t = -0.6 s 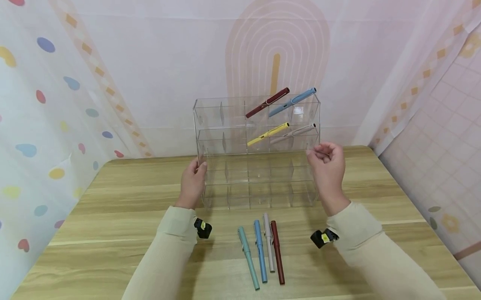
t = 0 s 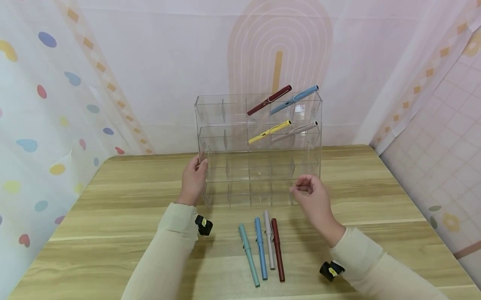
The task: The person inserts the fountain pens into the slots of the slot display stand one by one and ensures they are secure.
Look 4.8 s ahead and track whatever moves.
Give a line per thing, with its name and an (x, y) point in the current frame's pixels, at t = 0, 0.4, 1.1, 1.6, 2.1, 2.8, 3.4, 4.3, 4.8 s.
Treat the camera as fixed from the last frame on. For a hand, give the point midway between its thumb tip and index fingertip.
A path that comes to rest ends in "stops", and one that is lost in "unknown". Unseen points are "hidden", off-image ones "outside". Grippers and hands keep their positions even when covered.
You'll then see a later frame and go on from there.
dark red fountain pen: (278, 250) (278, 250) (278, 250) (279, 250) (284, 249) (288, 240) (287, 206) (285, 158) (281, 153)
right hand: (282, 185) (269, 206) (260, 223) (261, 226) (263, 227) (267, 212) (277, 179) (293, 145) (288, 145)

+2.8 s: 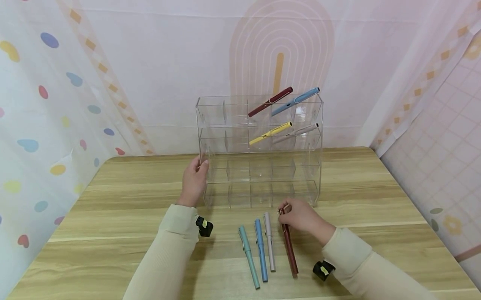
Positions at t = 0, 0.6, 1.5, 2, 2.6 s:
dark red fountain pen: (289, 242) (288, 208) (286, 159) (282, 155) (275, 161)
right hand: (268, 214) (278, 180) (294, 146) (289, 147) (278, 153)

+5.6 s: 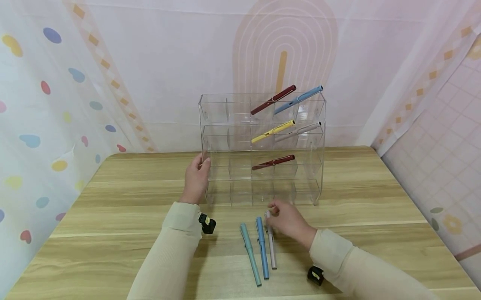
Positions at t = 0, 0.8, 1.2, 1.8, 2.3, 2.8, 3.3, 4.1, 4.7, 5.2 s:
light gray fountain pen: (271, 240) (271, 240) (274, 240) (275, 236) (282, 221) (296, 196) (310, 169) (311, 152) (302, 157) (298, 160)
right hand: (255, 213) (254, 218) (254, 217) (259, 209) (271, 194) (293, 174) (314, 154) (317, 145) (305, 151) (300, 154)

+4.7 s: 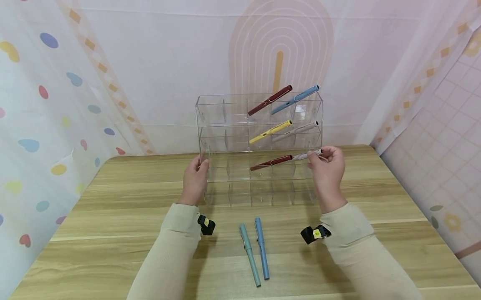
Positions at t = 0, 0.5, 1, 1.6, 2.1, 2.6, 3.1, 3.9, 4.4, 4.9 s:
right hand: (303, 151) (298, 154) (297, 155) (297, 157) (294, 175) (264, 203) (248, 217) (242, 224) (243, 225) (248, 218)

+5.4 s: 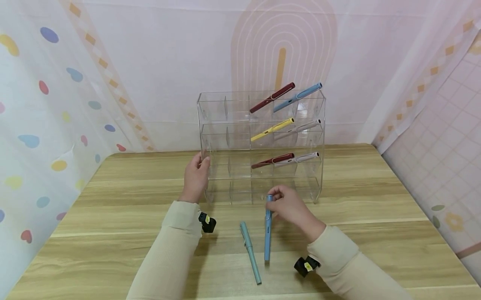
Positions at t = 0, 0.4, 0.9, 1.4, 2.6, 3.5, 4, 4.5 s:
blue fountain pen: (268, 229) (273, 209) (278, 188) (282, 178) (276, 184) (274, 187) stops
right hand: (256, 200) (268, 183) (280, 172) (286, 168) (275, 179) (274, 183) (275, 183) (275, 196)

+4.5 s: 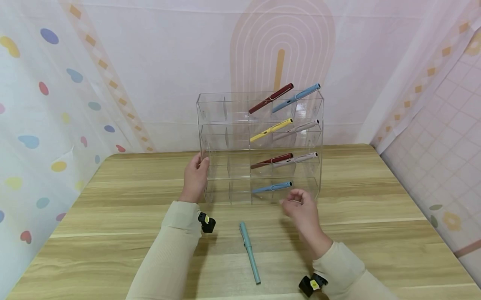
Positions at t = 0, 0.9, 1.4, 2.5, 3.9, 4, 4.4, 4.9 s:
mint green fountain pen: (250, 253) (250, 253) (250, 253) (251, 253) (277, 221) (281, 217) (296, 201) (308, 184)
right hand: (274, 196) (242, 219) (232, 226) (230, 230) (271, 194) (277, 191) (295, 180) (312, 172)

